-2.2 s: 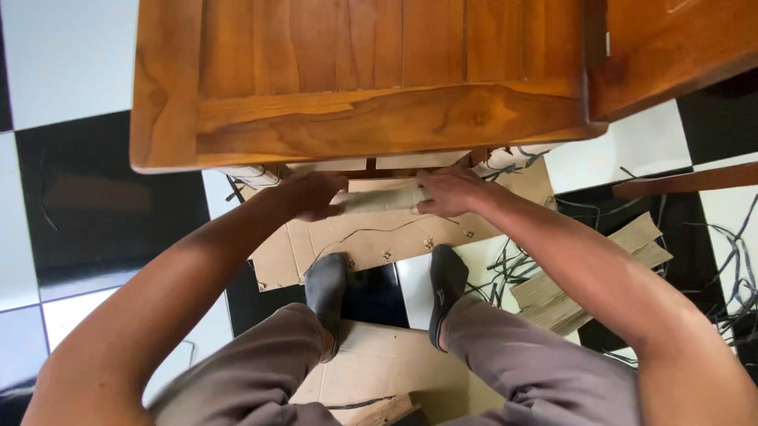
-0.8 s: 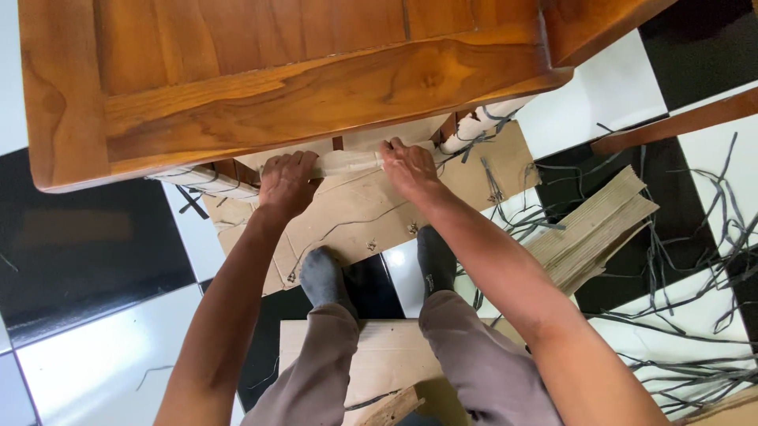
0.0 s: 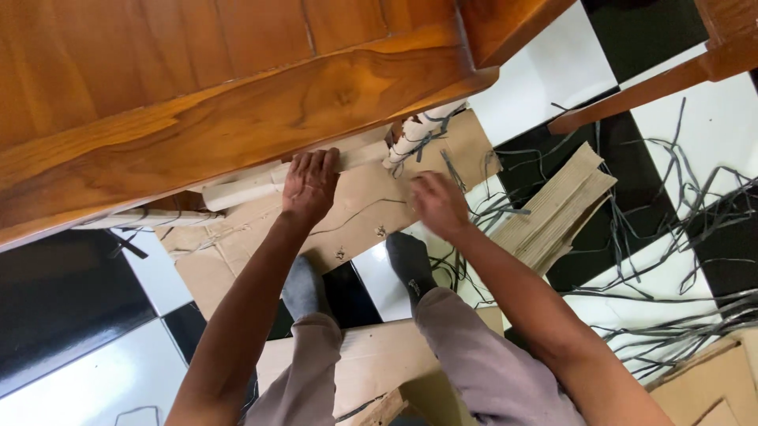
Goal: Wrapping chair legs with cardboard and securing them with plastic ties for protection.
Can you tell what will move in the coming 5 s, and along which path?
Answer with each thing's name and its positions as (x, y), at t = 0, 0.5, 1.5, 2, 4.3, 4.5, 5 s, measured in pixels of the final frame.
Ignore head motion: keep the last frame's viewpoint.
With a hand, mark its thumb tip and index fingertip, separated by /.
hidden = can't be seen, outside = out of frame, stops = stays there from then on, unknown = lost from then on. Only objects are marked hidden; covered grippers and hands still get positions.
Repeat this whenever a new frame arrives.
folded cardboard strip: (284, 178) (285, 184) (293, 192) stops
black plastic tie: hidden (464, 195) (378, 184) (375, 193) (367, 169) (369, 167) (366, 161)
left hand: (337, 176)/(336, 151) (341, 182)/(339, 156) (364, 177)/(349, 177) (366, 170)/(355, 169) (350, 155)/(359, 152) (360, 160)/(360, 150) (364, 162)/(356, 160)
right hand: (417, 193)/(411, 179) (462, 201)/(467, 202) (378, 193)/(379, 196) (372, 178)/(378, 175) (374, 124)/(367, 137) stops

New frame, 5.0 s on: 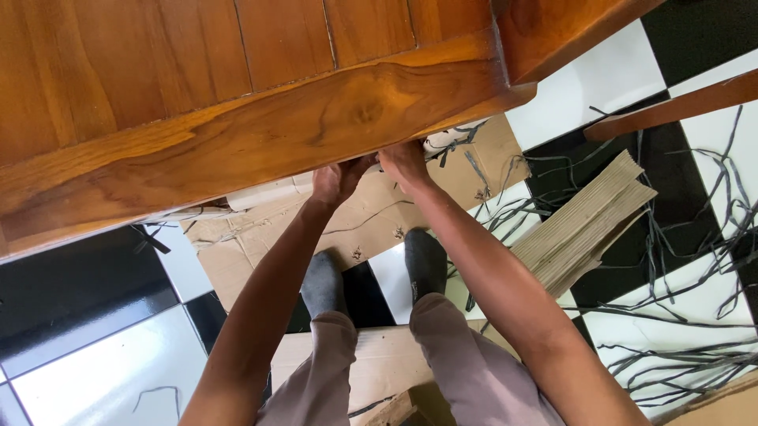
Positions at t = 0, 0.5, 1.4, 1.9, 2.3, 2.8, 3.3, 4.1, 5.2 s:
black plastic tie: (378, 160) (386, 171) (387, 163) (385, 163) (386, 163) (392, 177) (392, 181) (394, 168) (391, 170)
left hand: (376, 161)/(368, 158) (381, 163)/(378, 161) (362, 168)/(374, 154) (362, 156)/(377, 143) (357, 157)/(367, 145) (384, 162)/(380, 172) (394, 164)/(386, 173) (377, 165)/(378, 165) (390, 176)/(385, 168)
right hand: (388, 124)/(378, 135) (393, 119)/(380, 129) (387, 181)/(390, 167) (385, 174)/(384, 178) (389, 178)/(393, 181) (397, 193)/(392, 187) (395, 193)/(388, 182) (403, 168)/(406, 161) (399, 173)/(398, 173)

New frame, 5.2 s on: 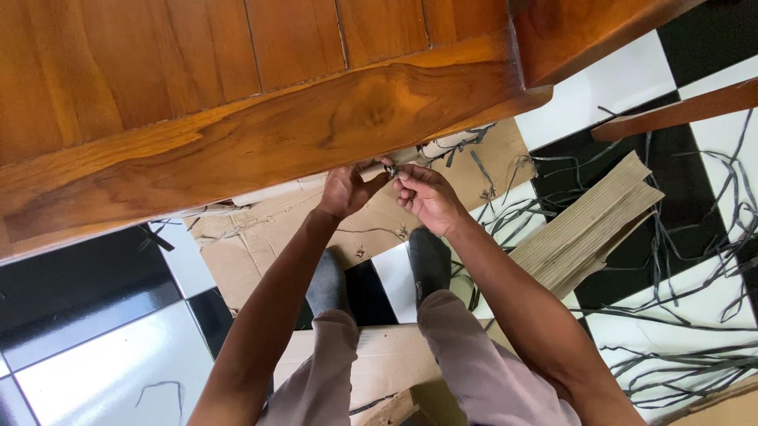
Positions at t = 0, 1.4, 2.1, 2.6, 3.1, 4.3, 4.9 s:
black plastic tie: (393, 170) (392, 169) (388, 164) (388, 159) stops
left hand: (392, 177)/(386, 169) (358, 152)/(376, 142) (383, 151)/(383, 150) (388, 154)/(378, 163) (387, 156)/(376, 149) (390, 154)/(378, 157) (385, 151)/(379, 159)
right hand: (401, 174)/(399, 173) (403, 184)/(400, 176) (396, 178)/(393, 177) (396, 168)/(394, 163) (382, 161)/(385, 156) (391, 159)/(386, 153) (389, 162)/(387, 159)

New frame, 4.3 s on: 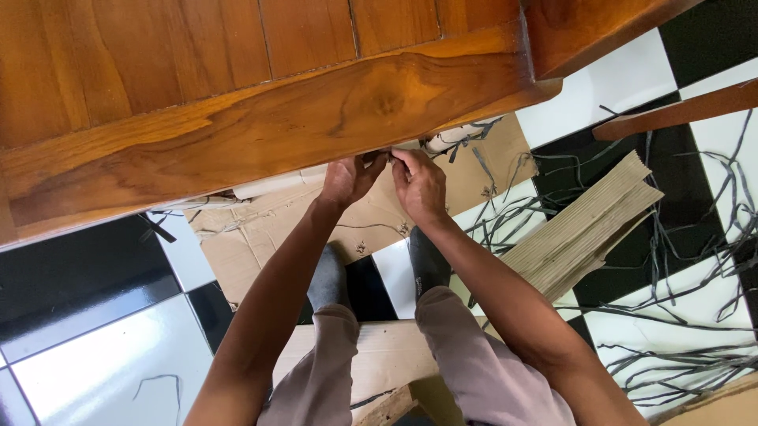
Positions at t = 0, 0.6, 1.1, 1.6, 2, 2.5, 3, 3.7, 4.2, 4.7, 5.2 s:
folded cardboard strip: (311, 174) (313, 175) (312, 177) (318, 173) (315, 171) (319, 167) (327, 168) (347, 167) (346, 165) (362, 162) (368, 160)
black plastic tie: hidden hidden hidden hidden hidden (487, 168) (381, 213) (395, 237) (379, 200) (373, 192) (374, 193)
left hand: (395, 154)/(382, 157) (390, 151)/(383, 159) (376, 154)/(377, 145) (379, 149)/(374, 153) (387, 161)/(385, 154) (394, 172)/(378, 138) (386, 205)/(380, 192) (357, 178)/(343, 168) (360, 173)/(342, 165) (354, 162)/(352, 154) (354, 154)/(348, 142)
right hand: (396, 159)/(391, 153) (393, 162)/(391, 159) (391, 170)/(393, 166) (406, 185)/(404, 189) (431, 181)/(434, 179) (486, 186)/(486, 176) (391, 222)/(385, 222) (381, 218)/(384, 221) (370, 168)/(372, 171) stops

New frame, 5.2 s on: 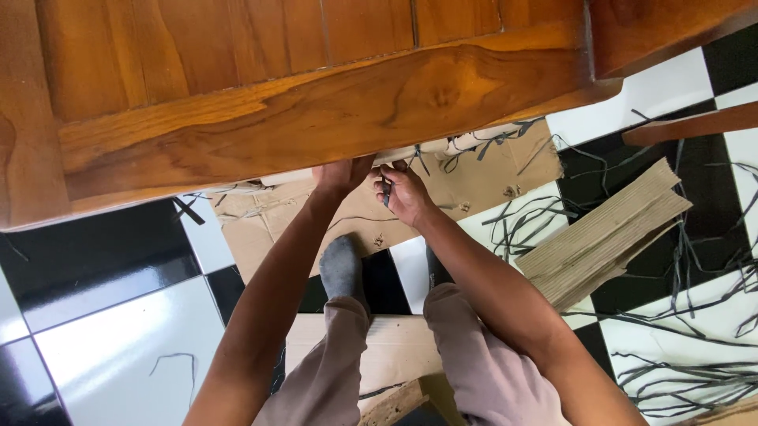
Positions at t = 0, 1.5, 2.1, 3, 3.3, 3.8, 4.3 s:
folded cardboard strip: (381, 157) (299, 177) (371, 162) (368, 157) (391, 160) (391, 161) (294, 183)
black plastic tie: (386, 191) (377, 159) (381, 163) (378, 162) (383, 173) (385, 192) (378, 167)
left hand: (368, 150)/(362, 138) (368, 155)/(363, 150) (359, 155)/(358, 144) (363, 153)/(362, 151) (374, 161)/(373, 159) (371, 168)/(372, 163) (376, 169)/(369, 162)
right hand: (381, 168)/(390, 169) (409, 127)/(398, 152) (373, 169)/(375, 164) (378, 173)/(384, 186) (387, 186)/(386, 187) (392, 188)/(379, 177) (386, 167)/(379, 168)

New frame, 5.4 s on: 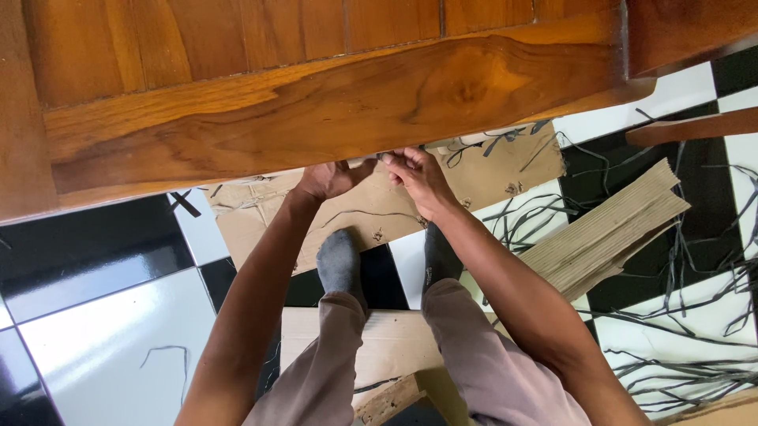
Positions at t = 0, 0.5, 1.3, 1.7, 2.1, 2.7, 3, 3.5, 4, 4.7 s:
folded cardboard strip: (355, 162) (294, 171) (364, 158) (366, 155) stops
left hand: (370, 157)/(370, 142) (376, 159)/(378, 154) (368, 149)/(368, 146) (372, 148)/(371, 147) (365, 149)/(364, 149) (342, 143)/(349, 126) (349, 144)/(360, 126) (354, 150)/(366, 136) (362, 154)/(360, 152) (361, 151)/(362, 149)
right hand: (381, 159)/(382, 157) (382, 156)/(384, 155) (386, 173)/(386, 168) (391, 176)/(387, 176) (388, 168)/(388, 165) (378, 153)/(379, 151) (380, 150)/(379, 150) (380, 146)/(388, 153) (376, 154)/(380, 157) (375, 151)/(378, 151)

